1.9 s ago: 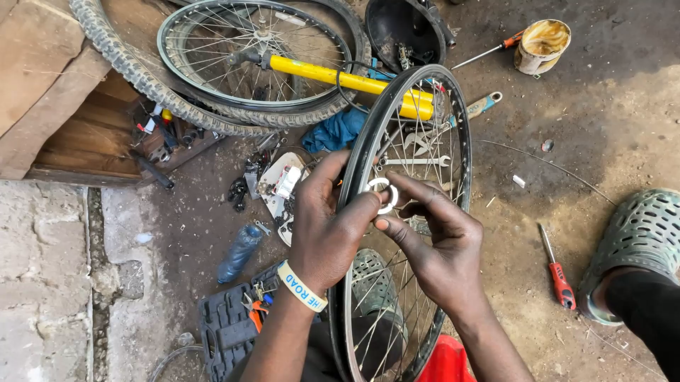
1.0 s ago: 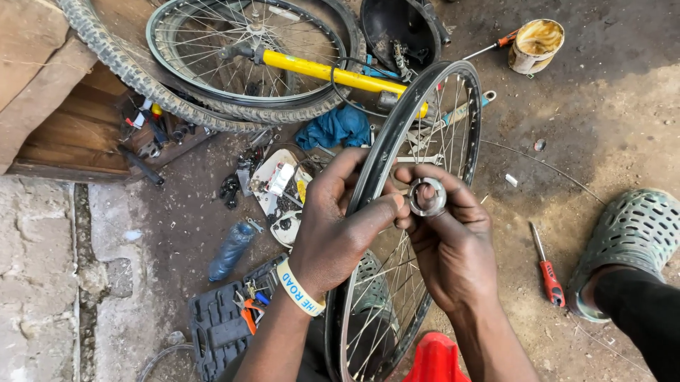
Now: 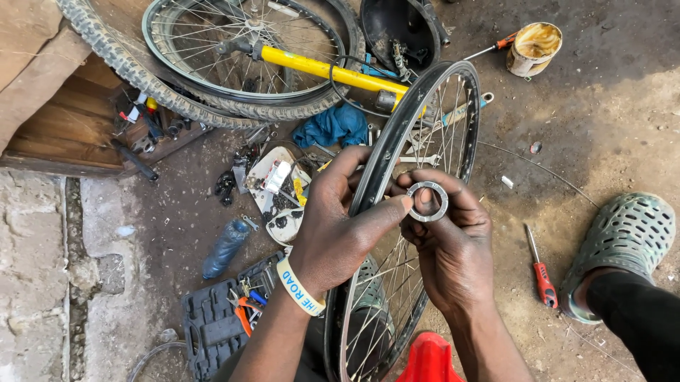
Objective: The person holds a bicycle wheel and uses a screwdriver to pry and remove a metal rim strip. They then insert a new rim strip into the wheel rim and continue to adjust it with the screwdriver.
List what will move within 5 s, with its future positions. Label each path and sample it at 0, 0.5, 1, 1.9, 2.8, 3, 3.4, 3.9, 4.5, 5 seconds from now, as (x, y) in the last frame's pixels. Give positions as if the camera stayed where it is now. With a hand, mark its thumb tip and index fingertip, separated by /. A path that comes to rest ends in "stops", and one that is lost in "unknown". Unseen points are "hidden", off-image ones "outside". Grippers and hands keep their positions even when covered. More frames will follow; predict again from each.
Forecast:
black spoked bicycle wheel without tire: (404, 225) (403, 227) (405, 224) (412, 216) (415, 222) (416, 225) (449, 251) (467, 242) (478, 235) (521, 201)
round metal spoke wrench: (427, 202) (422, 203) (395, 196) (380, 193) (388, 193) (403, 192) (522, 140) (560, 221) (641, 166) (658, 127)
left hand: (409, 201)/(399, 179) (404, 196)/(395, 180) (387, 180)/(388, 162) (358, 148)/(388, 153) (362, 143)/(395, 149) (348, 148)/(401, 148) (459, 282)/(441, 171) (466, 293)/(439, 222) (496, 213)/(509, 167) (497, 376)/(471, 330)
right hand: (416, 198)/(414, 178) (422, 206)/(433, 187) (394, 221)/(400, 194) (389, 207)/(384, 193) (380, 215)/(387, 208) (395, 214)/(402, 209) (533, 130)/(518, 141) (591, 210)/(555, 210) outside/(647, 174) outside/(674, 124)

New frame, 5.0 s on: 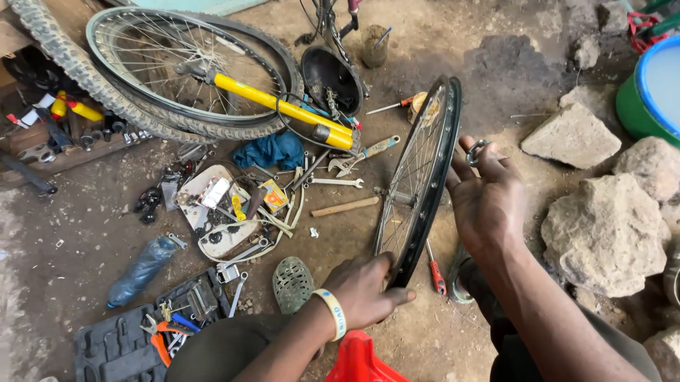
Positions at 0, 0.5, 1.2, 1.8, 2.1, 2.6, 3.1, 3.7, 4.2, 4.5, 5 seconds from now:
black spoked bicycle wheel without tire: (420, 191) (394, 222) (424, 197) (440, 190) (465, 180) (408, 223) (362, 214) (387, 200) (394, 203) stops
round metal spoke wrench: (477, 153) (439, 181) (473, 169) (515, 155) (499, 154) (472, 152) (378, 160) (390, 156) (394, 164) (400, 166) (392, 163)
left hand: (411, 295)/(395, 279) (402, 186)/(421, 171) (426, 208)/(426, 224) (410, 251)/(389, 233) (394, 248)/(401, 226) (405, 219)/(407, 224) (337, 168)/(347, 155) (363, 171)/(375, 162) (371, 181)/(383, 179) (372, 185)/(382, 186) (373, 155)/(377, 171)
right hand: (489, 143)/(483, 151) (449, 172)/(439, 181) (486, 161)/(468, 165) (536, 147)/(514, 140) (513, 175)/(494, 167) (485, 143)/(476, 152) (378, 168)/(383, 165) (387, 158)/(391, 155) (389, 174)/(396, 168) (400, 175)/(403, 166) (381, 170)/(391, 159)

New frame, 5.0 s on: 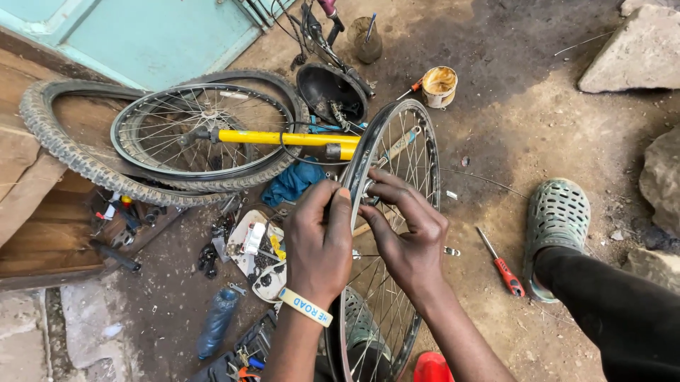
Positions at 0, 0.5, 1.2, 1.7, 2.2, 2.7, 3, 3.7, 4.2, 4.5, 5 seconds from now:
black spoked bicycle wheel without tire: (385, 244) (381, 245) (378, 246) (377, 246) (382, 244) (390, 243) (385, 219) (356, 287) (355, 329) (361, 325) (366, 325)
round metal spoke wrench: (369, 193) (358, 195) (356, 200) (355, 197) (357, 196) hidden hidden hidden hidden hidden hidden
red-handled flat screwdriver: (500, 263) (500, 263) (500, 263) (500, 263) (500, 263) (500, 263) (498, 255) (479, 185) (432, 381) (413, 365) (412, 368)
left hand: (340, 193)/(355, 206) (326, 194)/(341, 212) (325, 196)/(342, 187) (329, 195)/(330, 175) (333, 197)/(328, 181) (362, 209)/(386, 217) (375, 221)/(399, 216) (360, 311)/(376, 280) (381, 348)/(395, 326) (389, 340)/(407, 306) (394, 339)/(409, 312)
right hand: (359, 204)/(366, 189) (358, 201)/(355, 187) (364, 188)/(347, 181) (342, 210)/(359, 171) (349, 207)/(358, 169) (464, 195)/(467, 191) (498, 282)/(510, 267) (489, 201)/(500, 179) outside/(435, 352) (443, 379)/(433, 353) outside/(422, 353)

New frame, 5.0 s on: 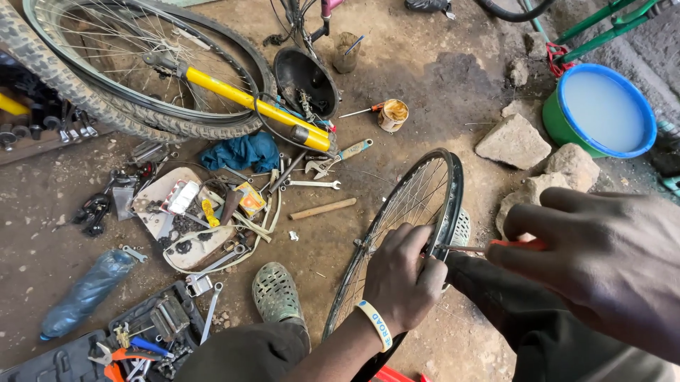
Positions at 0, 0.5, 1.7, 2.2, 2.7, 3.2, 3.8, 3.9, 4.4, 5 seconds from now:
black spoked bicycle wheel without tire: (395, 257) (394, 255) (399, 248) (400, 249) (396, 247) (398, 249) (396, 256) (399, 260) (406, 268) (402, 268)
red-handled flat screwdriver: (499, 248) (494, 251) (502, 223) (496, 238) (501, 225) (496, 230) (480, 238) (486, 239) (504, 261) (513, 265)
left hand: (430, 262)/(431, 249) (427, 261)/(426, 253) (426, 257)/(426, 236) (426, 259)/(426, 243) (422, 258)/(421, 240) (426, 260)/(424, 235) (442, 256)/(431, 244) (455, 258)/(437, 248) (490, 300)/(457, 265) (455, 295)/(445, 274)
right hand: (513, 256)/(485, 252) (522, 261)/(491, 252) (518, 219)/(493, 223) (461, 273)/(493, 262) (501, 233)/(500, 227) (483, 230)/(507, 232) (486, 248)/(491, 245) (488, 239)/(497, 246) (499, 254)/(517, 254) (512, 270)/(509, 263)

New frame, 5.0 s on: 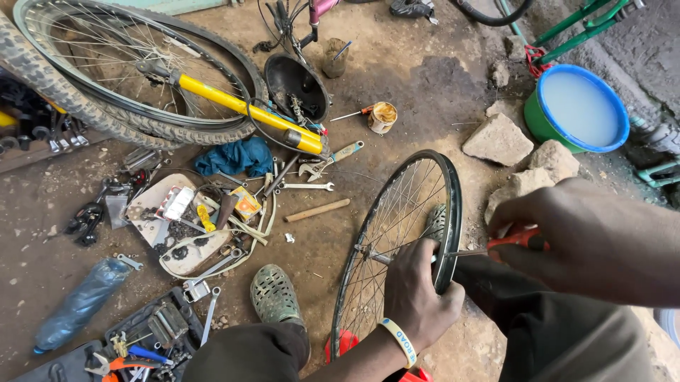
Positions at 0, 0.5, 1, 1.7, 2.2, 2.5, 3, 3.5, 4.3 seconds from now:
black spoked bicycle wheel without tire: (397, 261) (396, 262) (403, 277) (402, 272) (398, 270) (396, 273) (388, 262) (374, 260) (380, 266)
red-handled flat screwdriver: (497, 246) (489, 254) (501, 277) (504, 278) (489, 268) (502, 266) (497, 256) (468, 250) (471, 274)
left hand: (448, 283)/(438, 264) (446, 283)/(435, 268) (474, 313)/(466, 289) (455, 309)/(449, 285) (451, 296)/(442, 270) (455, 302)/(446, 269) (444, 281)/(442, 234) (429, 265)/(426, 261) (442, 285)/(433, 252)
right hand: (499, 256)/(496, 250) (492, 258)/(525, 271) (506, 288)/(507, 285) (508, 283)/(521, 286) (502, 281)/(516, 264) (505, 268)/(507, 272) (509, 258)/(480, 255) (469, 240)/(467, 264) (478, 275)/(475, 293)

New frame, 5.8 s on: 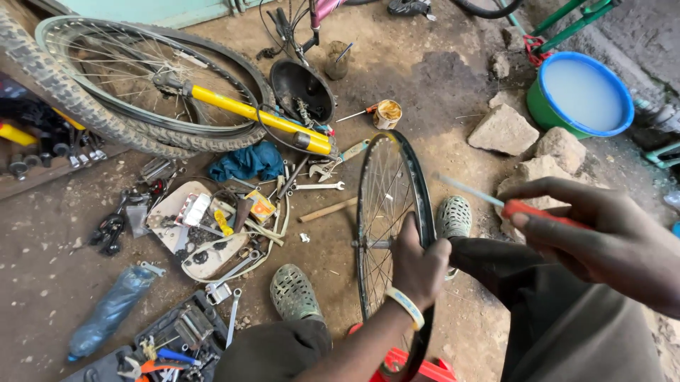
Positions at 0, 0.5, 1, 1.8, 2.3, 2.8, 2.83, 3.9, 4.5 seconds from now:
black spoked bicycle wheel without tire: (395, 248) (360, 216) (350, 213) (354, 213) (357, 212) (365, 210) (364, 210) (388, 211) (435, 215)
red-handled flat screwdriver: (510, 208) (433, 177) (421, 189) (432, 189) (429, 191) (427, 193) (427, 192) (429, 186) (465, 161)
left hand: (442, 242)/(412, 210) (364, 178)/(364, 188) (327, 170)/(328, 170) (329, 167)/(330, 166) (338, 161)/(337, 162) (337, 145)/(346, 163) (337, 145)/(347, 163) (376, 151)/(384, 172) (448, 200)/(454, 208)
right hand: (513, 215)/(498, 212) (433, 178)/(428, 181) (425, 189)/(418, 197) (434, 190)/(428, 192) (431, 192)/(426, 194) (428, 193)/(424, 197) (428, 193)/(424, 196) (427, 191)/(424, 191) (453, 172)/(444, 173)

